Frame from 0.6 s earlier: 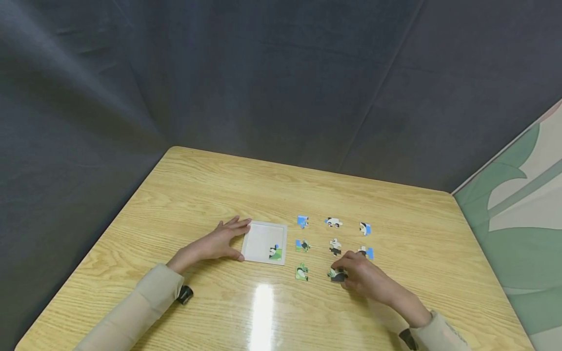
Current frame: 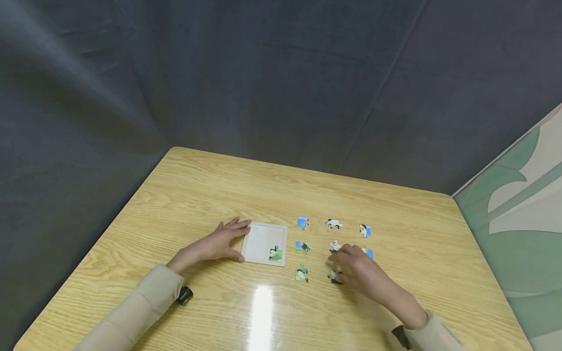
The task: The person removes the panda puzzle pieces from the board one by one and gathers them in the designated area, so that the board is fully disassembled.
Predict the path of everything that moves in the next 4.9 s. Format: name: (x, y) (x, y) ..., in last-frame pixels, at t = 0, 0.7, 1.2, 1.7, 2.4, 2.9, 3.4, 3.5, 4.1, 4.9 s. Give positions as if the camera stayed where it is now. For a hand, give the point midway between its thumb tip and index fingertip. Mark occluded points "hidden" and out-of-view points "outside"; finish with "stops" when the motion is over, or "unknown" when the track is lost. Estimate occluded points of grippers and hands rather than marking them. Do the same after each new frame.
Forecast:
green corner puzzle piece with panda paw: (276, 253) (275, 253) (276, 254) (276, 255) (275, 255) (275, 253) (287, 253) (291, 252) (317, 255) (348, 260)
right hand: (338, 271) (282, 255) (281, 257) (280, 259) (280, 258) (280, 256) (291, 255) (295, 255) (322, 258) (353, 263)

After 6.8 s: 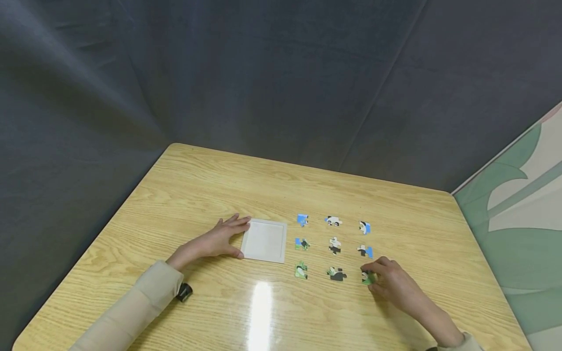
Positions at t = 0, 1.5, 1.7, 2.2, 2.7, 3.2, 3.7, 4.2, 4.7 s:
right hand: (371, 279) (367, 259) (367, 259) (367, 255) (366, 253) (366, 254) (366, 255) stops

